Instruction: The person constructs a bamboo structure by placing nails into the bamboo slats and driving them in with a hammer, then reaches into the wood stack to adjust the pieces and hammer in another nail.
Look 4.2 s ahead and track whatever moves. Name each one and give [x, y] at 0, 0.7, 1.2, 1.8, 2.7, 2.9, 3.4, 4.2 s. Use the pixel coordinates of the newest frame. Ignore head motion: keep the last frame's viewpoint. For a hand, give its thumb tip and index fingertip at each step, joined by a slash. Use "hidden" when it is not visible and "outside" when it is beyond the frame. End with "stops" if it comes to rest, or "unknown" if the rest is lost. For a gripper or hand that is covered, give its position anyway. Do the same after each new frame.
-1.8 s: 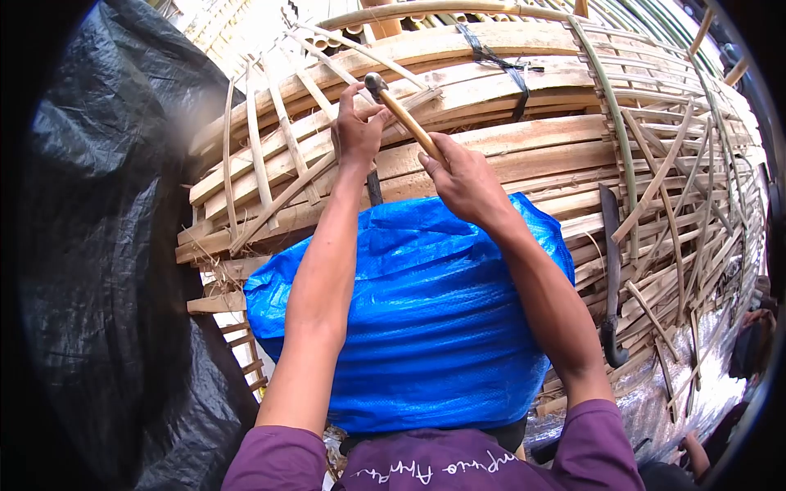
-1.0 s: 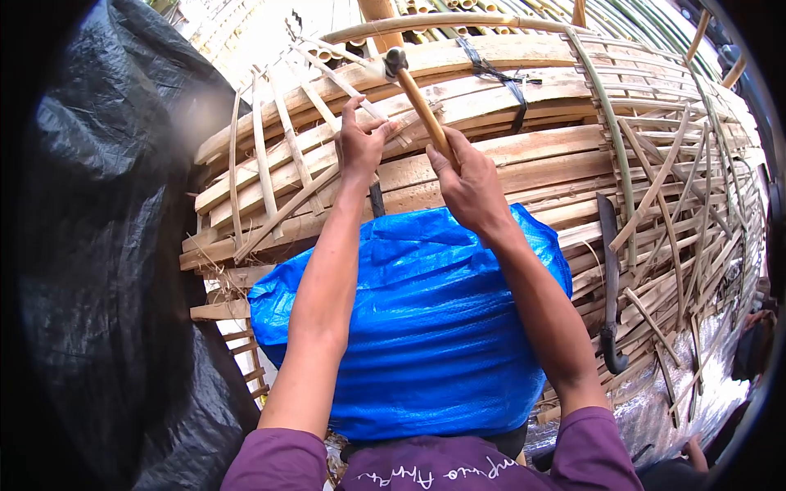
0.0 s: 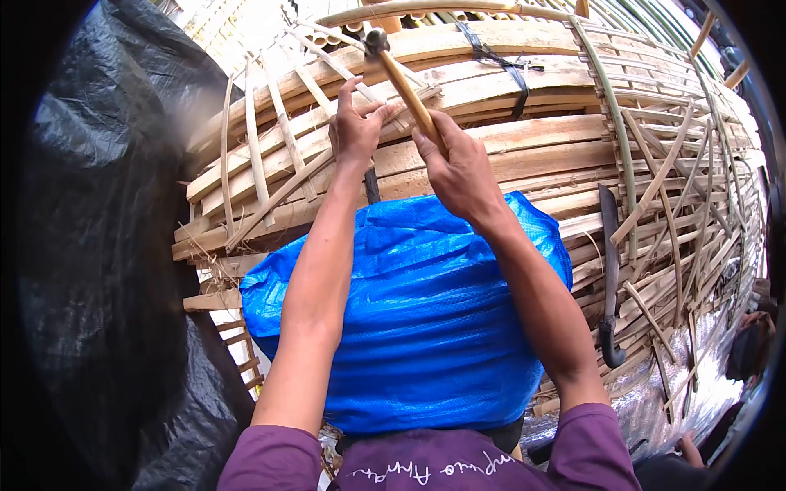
ball-peen hammer with wooden handle: [415, 107] [418, 115] [422, 110] [428, 118] [418, 123] [418, 115] [414, 125] [416, 122]
left hand: [390, 106]/[359, 81] [388, 109]/[358, 81] [391, 107]/[363, 82] [392, 106]/[383, 106] stops
right hand: [418, 135]/[423, 125] [420, 142]/[424, 138] [425, 134]/[426, 124] [431, 143]/[436, 131] [420, 144]/[427, 135] [417, 138]/[424, 130] [420, 147]/[427, 141] [421, 146]/[429, 144]

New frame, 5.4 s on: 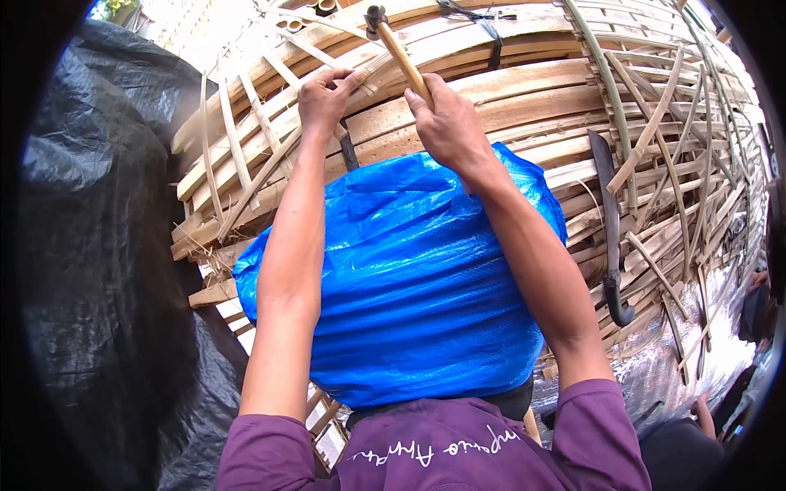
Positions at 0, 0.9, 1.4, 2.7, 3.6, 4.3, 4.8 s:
ball-peen hammer with wooden handle: [409, 71] [414, 71] [410, 72] [380, 88] [378, 83] [374, 87] [376, 77]
left hand: [361, 75]/[350, 73] [346, 67]/[336, 65] [354, 70]/[349, 64] [358, 70]/[317, 47] [360, 72]/[326, 53] stops
right hand: [409, 92]/[420, 89] [414, 90]/[425, 90] [412, 93]/[423, 94] [387, 109]/[398, 104] [384, 103]/[397, 99] [382, 108]/[394, 105] [375, 96]/[387, 98]

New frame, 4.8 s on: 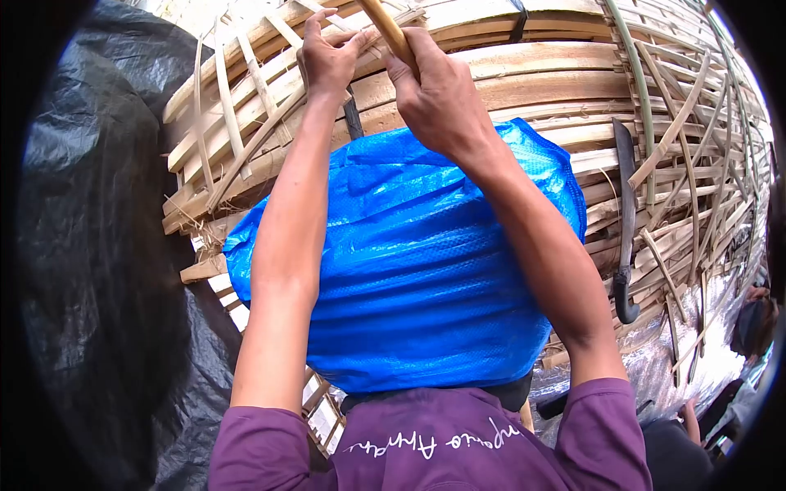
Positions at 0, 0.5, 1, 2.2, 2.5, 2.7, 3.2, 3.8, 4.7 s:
ball-peen hammer with wooden handle: [392, 33] [381, 40] [398, 40] [469, 33] [476, 23] [472, 23] [471, 26] [474, 29] [490, 38]
fan-shaped bamboo slat frame: [260, 85] [260, 82] [259, 84] [255, 80] [255, 80] [254, 77] [256, 76] [296, 40] [296, 40]
left hand: [370, 31]/[335, 12] [367, 32]/[334, 14] [365, 33]/[332, 14] [321, 15]/[314, 13] [325, 44]/[319, 35] [328, 52]/[317, 48] [329, 57]/[321, 53] [308, 35]/[304, 27] [356, 122]/[326, 100]
right hand: [390, 54]/[403, 57] [393, 64]/[405, 61] [399, 65]/[410, 62] [458, 44]/[461, 47] [465, 39]/[463, 44] [461, 39]/[462, 44] [459, 44]/[461, 45] [458, 44]/[463, 51] [466, 44]/[475, 50]

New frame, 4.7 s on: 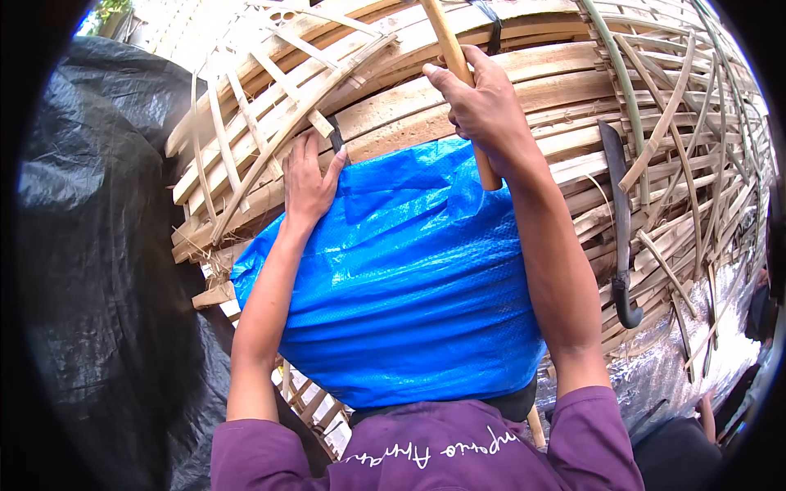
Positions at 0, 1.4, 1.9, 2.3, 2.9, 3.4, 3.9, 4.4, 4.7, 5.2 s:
ball-peen hammer with wooden handle: [454, 59] [513, 26] [520, 34] [529, 38] [528, 46] [525, 49] [526, 52] [527, 47] [526, 45] [533, 48]
left hand: [342, 153]/[313, 133] [339, 156]/[317, 137] [356, 109]/[340, 113] [355, 104]/[343, 118] [353, 107]/[339, 126] [352, 109]/[338, 127] [352, 113]/[343, 119] [355, 129]/[336, 121] [349, 137]/[338, 120] [356, 119]/[349, 112]
right hand: [430, 70]/[443, 72] [496, 61]/[523, 67] [499, 65]/[512, 60] [509, 63]/[517, 61] [511, 67]/[514, 69] [509, 70]/[513, 71] [507, 69]/[511, 69] [512, 81]/[524, 81] [500, 79]/[526, 89] [511, 89]/[523, 89]

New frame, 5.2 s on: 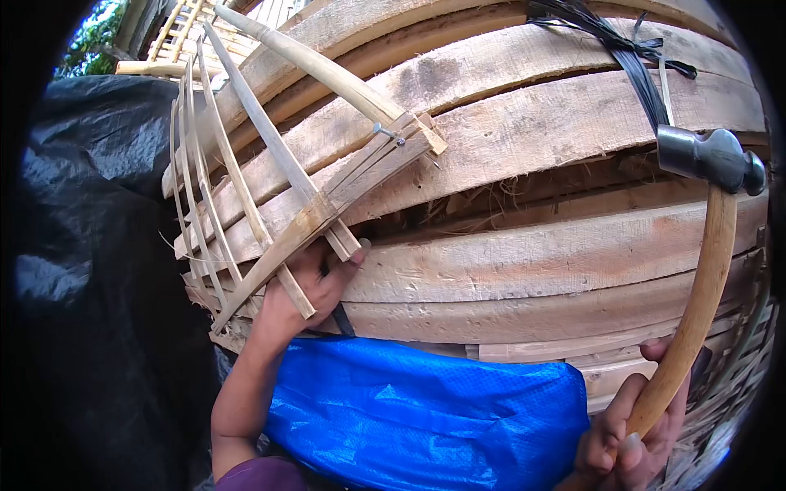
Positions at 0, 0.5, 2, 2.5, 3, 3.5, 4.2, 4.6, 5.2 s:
ball-peen hammer with wooden handle: [710, 280] [701, 272] [685, 298] [678, 297] [673, 294] [642, 316] [372, 299] [352, 279] [498, 328]
fan-shaped bamboo slat frame: [242, 190] [242, 190] [242, 190] [242, 190] [242, 190] [214, 223] [163, 241] [165, 240] [199, 223]
left hand: [362, 257]/[353, 232] [371, 265]/[355, 230] [376, 291]/[344, 247] [384, 284]/[351, 242] [381, 284]/[343, 238] [318, 329]/[304, 277] [240, 342]/[232, 294] [225, 336]/[217, 293] [264, 323]/[254, 281]
right hand: [609, 430]/[645, 329] [625, 422]/[654, 334] [618, 426]/[642, 337] [608, 431]/[638, 340] [605, 417]/[638, 331] [578, 427]/[617, 346] [427, 346]/[414, 291] [398, 305]/[392, 266] [569, 349]/[559, 331]

